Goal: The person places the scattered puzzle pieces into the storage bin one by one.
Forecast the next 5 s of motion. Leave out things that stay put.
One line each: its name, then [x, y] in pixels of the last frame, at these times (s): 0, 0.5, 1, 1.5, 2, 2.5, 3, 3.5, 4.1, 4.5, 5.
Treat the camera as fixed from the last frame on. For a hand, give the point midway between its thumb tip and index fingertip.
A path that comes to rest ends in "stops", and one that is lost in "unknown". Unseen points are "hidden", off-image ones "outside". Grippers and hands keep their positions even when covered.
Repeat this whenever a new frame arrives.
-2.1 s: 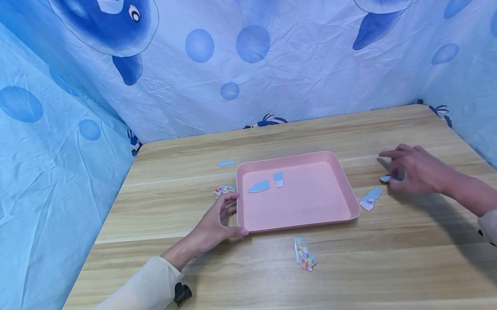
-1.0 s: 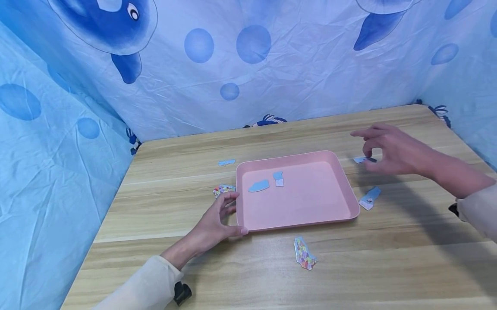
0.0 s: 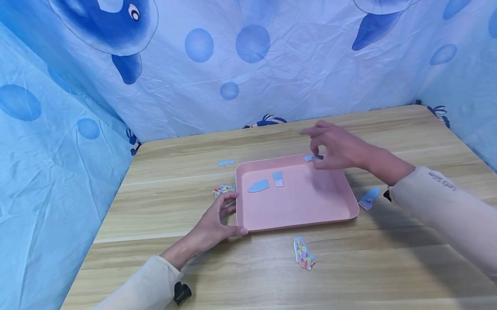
small blue puzzle piece with dark marks: [311, 158] [297, 168] [286, 170] [283, 173] [288, 174] [289, 175] stops
right hand: [315, 158] [299, 170] [287, 172] [285, 175] [285, 174] [287, 174] [287, 172] [292, 161] [310, 152] [323, 150] [335, 152]

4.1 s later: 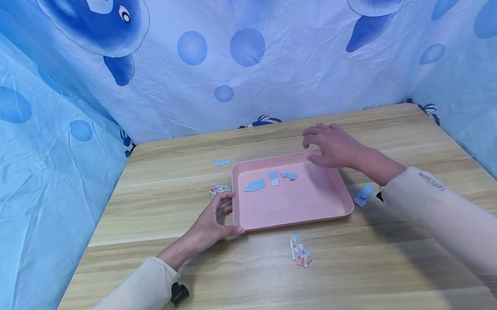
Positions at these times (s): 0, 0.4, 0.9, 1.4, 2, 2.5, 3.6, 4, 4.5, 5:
long blue puzzle piece with white end: [363, 195] [363, 195] [363, 195] [363, 195] [363, 195] [363, 195] [365, 197] [368, 190] [370, 175] [360, 161]
right hand: [305, 153] [318, 151] [329, 153] [343, 158] [358, 170] [364, 190] [369, 201] [370, 195] [379, 180] [367, 166]

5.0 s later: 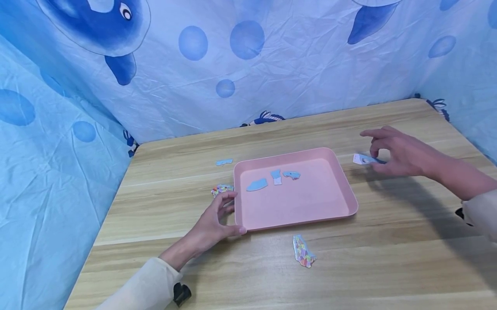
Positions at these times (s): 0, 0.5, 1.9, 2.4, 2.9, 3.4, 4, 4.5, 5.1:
long blue puzzle piece with white end: [367, 159] [339, 152] [305, 161] [305, 164] [297, 165] [291, 168] [281, 171] [262, 182] [255, 205]
right hand: [373, 164] [345, 154] [310, 163] [307, 169] [302, 166] [297, 168] [287, 172] [265, 188] [259, 204]

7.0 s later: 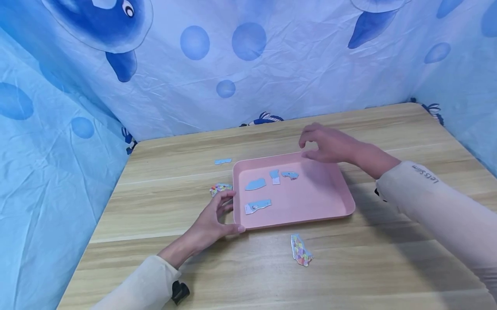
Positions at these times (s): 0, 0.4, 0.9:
right hand: [300, 153] [296, 143] [273, 135]

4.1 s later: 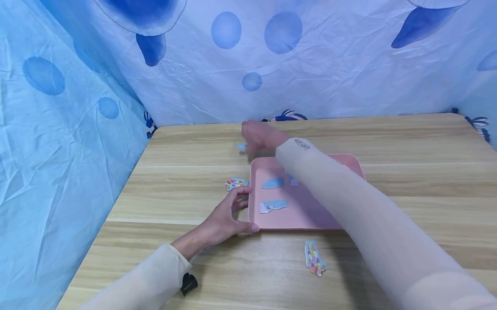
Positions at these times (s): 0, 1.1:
thin light blue puzzle strip: [243, 146] [254, 143]
right hand: [243, 151] [258, 143]

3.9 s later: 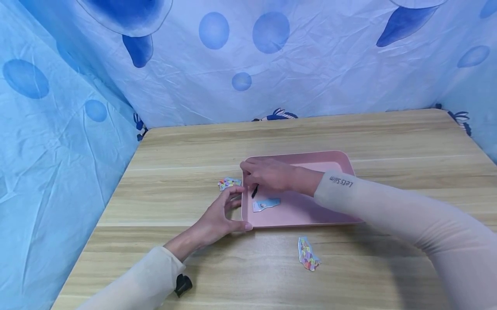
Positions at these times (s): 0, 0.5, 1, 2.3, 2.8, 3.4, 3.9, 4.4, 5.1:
thin light blue puzzle strip: [255, 191] [256, 190] [258, 189] [274, 174] [283, 183] [290, 198] stops
right hand: [245, 189] [249, 189] [259, 186] [270, 176] [280, 187] [294, 197] [289, 198] [276, 177] [268, 158]

